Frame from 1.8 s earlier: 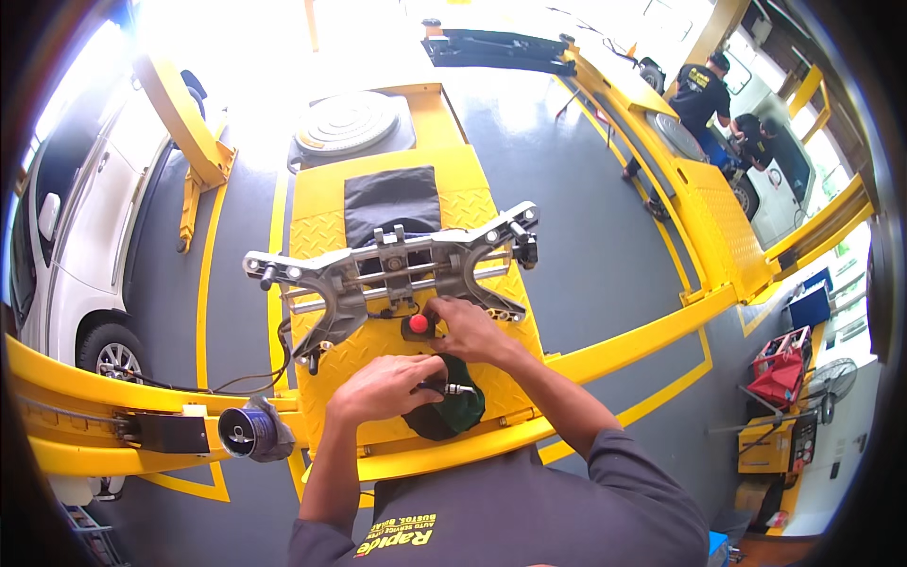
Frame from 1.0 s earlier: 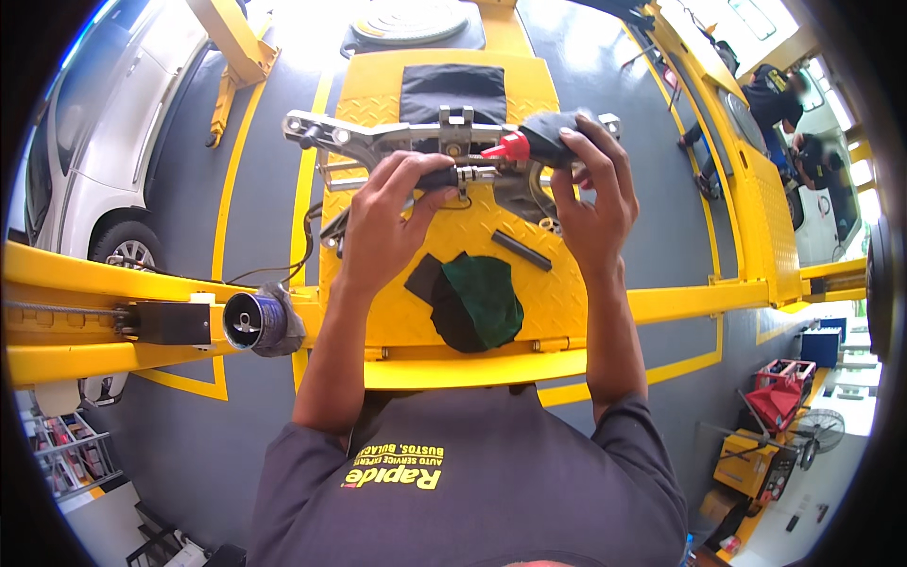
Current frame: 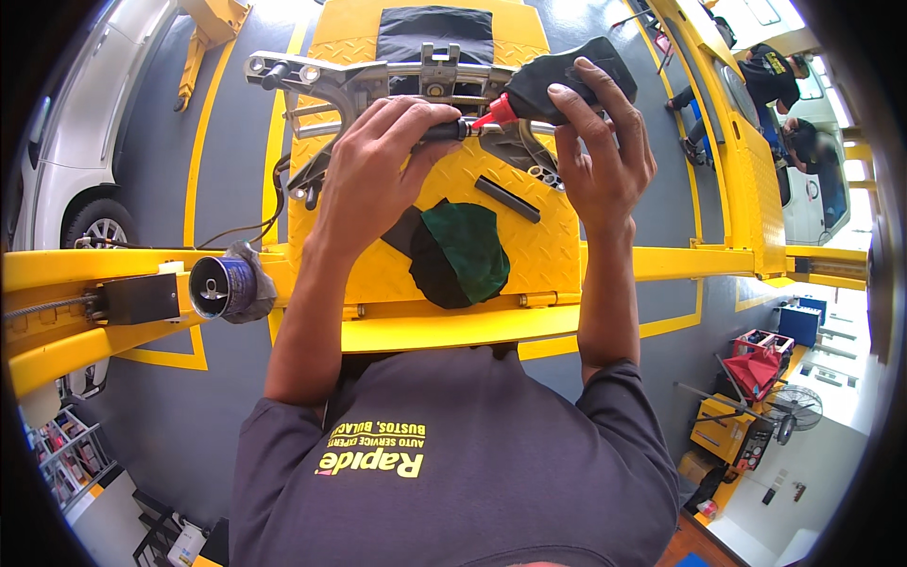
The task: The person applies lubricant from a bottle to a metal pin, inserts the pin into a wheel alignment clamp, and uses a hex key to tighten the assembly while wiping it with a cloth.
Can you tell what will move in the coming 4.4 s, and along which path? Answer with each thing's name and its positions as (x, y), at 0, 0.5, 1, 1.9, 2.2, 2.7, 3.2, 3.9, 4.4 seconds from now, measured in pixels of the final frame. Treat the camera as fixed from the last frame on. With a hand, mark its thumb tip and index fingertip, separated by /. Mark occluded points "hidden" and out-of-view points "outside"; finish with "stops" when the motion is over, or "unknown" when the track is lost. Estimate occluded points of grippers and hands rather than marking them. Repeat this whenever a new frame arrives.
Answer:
dark lubricant bottle with red nozzle: (560, 85) (561, 88) (560, 90) (571, 89) (551, 83) (452, 146) (448, 157) stops
metal pin with black handle: (453, 130) (460, 138) (464, 141) (462, 137) (455, 126) (429, 102) (430, 101) (441, 113) (458, 125)
left hand: (455, 146)/(452, 113) (458, 151)/(457, 121) (459, 153)/(460, 125) (449, 146)/(462, 121) (448, 139)/(452, 109) (430, 117)/(421, 83) (432, 118)/(416, 84) (443, 126)/(436, 97) (447, 136)/(454, 110)
right hand: (558, 105)/(550, 94) (567, 109)/(544, 96) (563, 110)/(539, 101) (577, 112)/(564, 93) (562, 104)/(569, 78) (453, 169)/(463, 131) (466, 175)/(467, 134) (528, 148)/(473, 123) (521, 150)/(477, 108)

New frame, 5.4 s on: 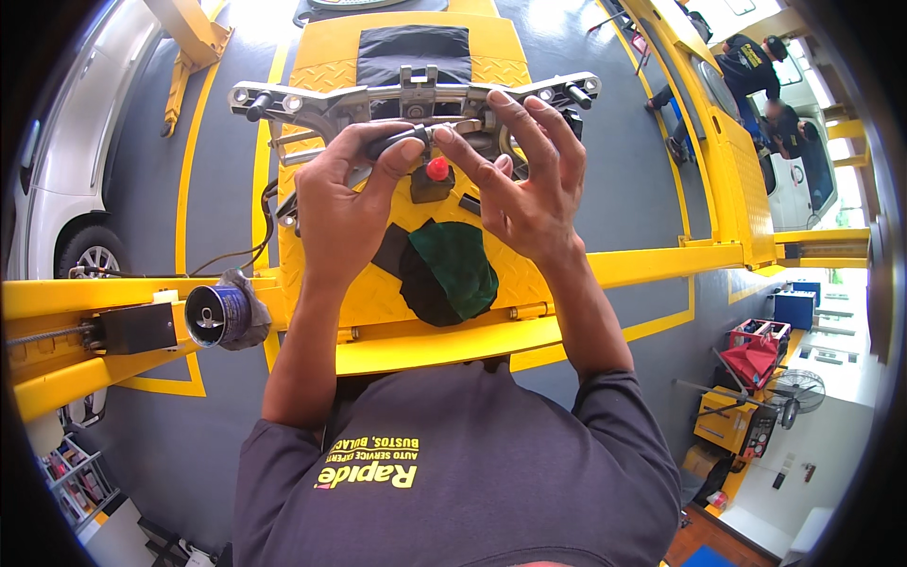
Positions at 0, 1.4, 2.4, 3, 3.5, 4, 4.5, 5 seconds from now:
metal pin with black handle: (411, 139) (396, 118) (507, 225) (542, 222) (534, 209) stops
left hand: (419, 145)/(406, 128) (390, 125)/(374, 110) (507, 231)/(512, 216) (509, 208)/(502, 205) (489, 169)/(491, 170) (493, 175)/(495, 174) (496, 179)/(496, 173) (500, 172)/(505, 175)
right hand: (512, 157)/(437, 141) (513, 188)/(488, 106) (511, 254)/(502, 237) (538, 238)/(537, 245) (530, 217)/(536, 229) (529, 209)/(539, 222) (530, 203)/(534, 218) (527, 201)/(531, 219)

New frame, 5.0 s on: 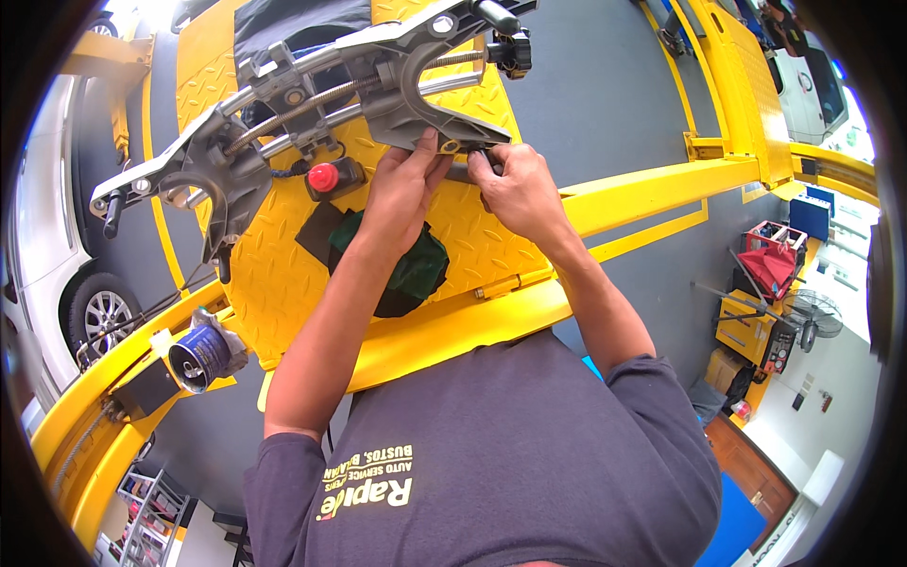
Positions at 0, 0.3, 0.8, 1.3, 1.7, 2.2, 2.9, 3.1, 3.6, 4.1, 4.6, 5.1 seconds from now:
metal pin with black handle: (482, 156) (485, 166) (487, 168) (483, 158) (478, 156) (484, 166) (468, 174) (460, 165) (452, 156) (447, 143) (453, 153) (458, 157)
right hand: (473, 155)/(485, 173) (476, 170)/(493, 188) (481, 169)/(498, 183) (475, 158)/(483, 178) (469, 153)/(486, 166) (477, 168)/(493, 183) (463, 180)/(485, 196) (450, 168)/(472, 184) (449, 177)/(468, 182) (444, 162)/(459, 169) (445, 169)/(471, 183) (453, 174)/(477, 194)

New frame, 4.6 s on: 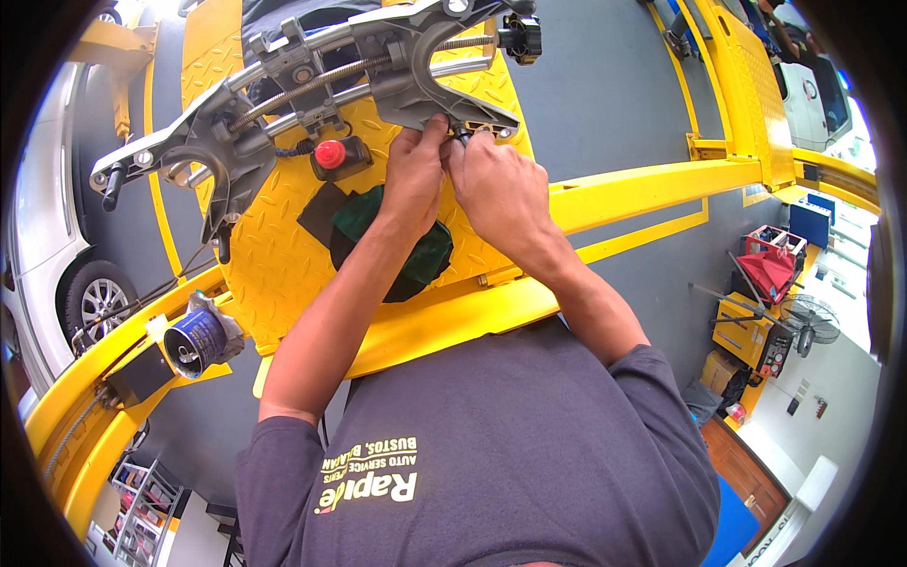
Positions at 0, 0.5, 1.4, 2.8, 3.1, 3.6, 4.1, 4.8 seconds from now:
metal pin with black handle: (461, 137) (465, 141) (461, 137) (464, 141) (504, 161) (507, 147) stops
right hand: (452, 152)/(477, 169) (460, 157)/(483, 179) (450, 147)/(477, 161) (452, 152)/(478, 161) (500, 172)/(520, 180) (501, 153)/(518, 165) (498, 147)/(516, 163) (499, 140)/(516, 156)

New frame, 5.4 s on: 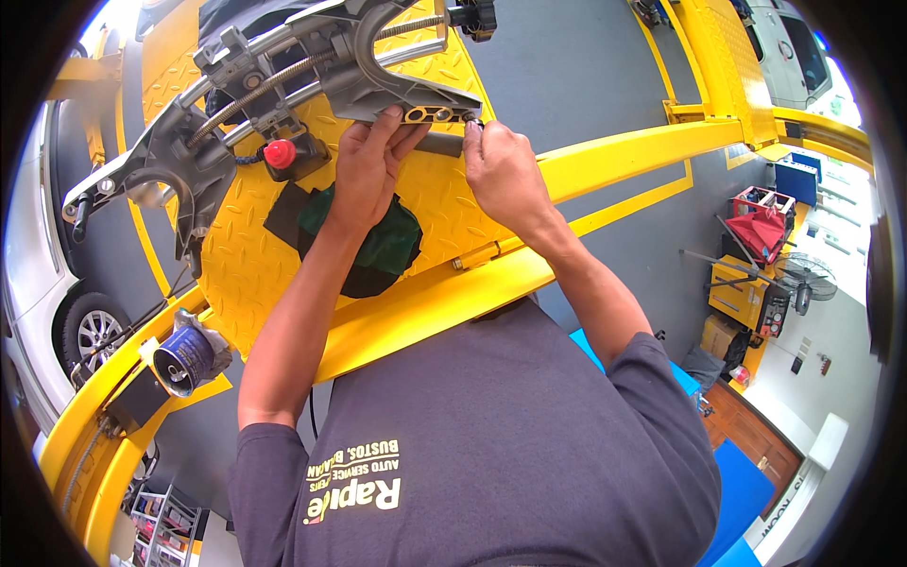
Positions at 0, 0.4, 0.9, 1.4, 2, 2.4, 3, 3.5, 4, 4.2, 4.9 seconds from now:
metal pin with black handle: (475, 125) (475, 129) (477, 133) (481, 124) (467, 135) (449, 132) (464, 146) (453, 139) (446, 143) (445, 134) (446, 133)
silver wheel alignment clamp: (254, 86) (256, 86) (255, 88) (250, 88) (272, 87) (266, 89) (259, 92) (256, 81) stops
left hand: (389, 109)/(405, 104) (388, 108)/(407, 104) (380, 109)/(408, 109) (391, 105)/(406, 87) (428, 109)/(438, 94) (430, 111)/(441, 100) (438, 101)/(439, 87) (356, 76)/(425, 67) (357, 77)/(427, 69) (361, 77)/(428, 73) (373, 79)/(434, 80)
right hand: (469, 124)/(480, 150) (481, 93)/(485, 112) (460, 78)/(455, 115) (463, 119)/(477, 144) (454, 135)/(468, 151) (447, 134)/(464, 146) (459, 139)/(479, 154) (439, 137)/(460, 147) (435, 143)/(466, 150) (440, 139)/(467, 148) (432, 119)/(453, 133)

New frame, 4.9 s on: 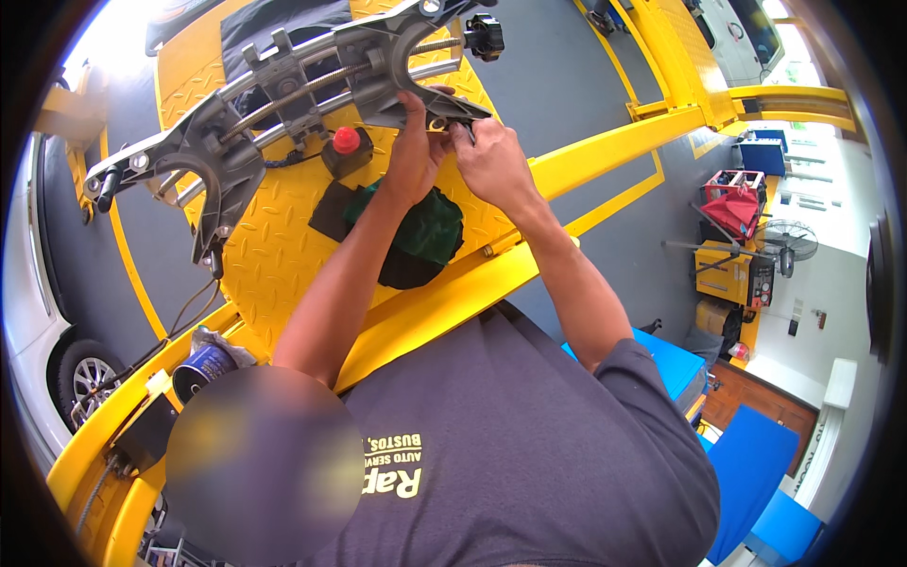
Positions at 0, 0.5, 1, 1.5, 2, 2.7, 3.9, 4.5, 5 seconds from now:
green and black cloth: (418, 238) (418, 238) (418, 238) (418, 238) (418, 238) (418, 238) (347, 287) (391, 288) (371, 232)
left hand: (398, 91)/(448, 92) (405, 92)/(447, 95) (400, 92)/(450, 92) (398, 91)/(448, 91) (398, 91)/(442, 83) (444, 145)/(442, 143) (302, 239)/(338, 230) (352, 265)/(375, 237) (399, 257)/(397, 211)
right hand: (452, 125)/(466, 139) (465, 143)/(485, 159) (464, 142)/(483, 162) (452, 120)/(464, 148) (451, 101)/(451, 92) (436, 100)/(430, 88) (380, 307)/(350, 281) (418, 292)/(395, 281) (506, 65)/(492, 39)

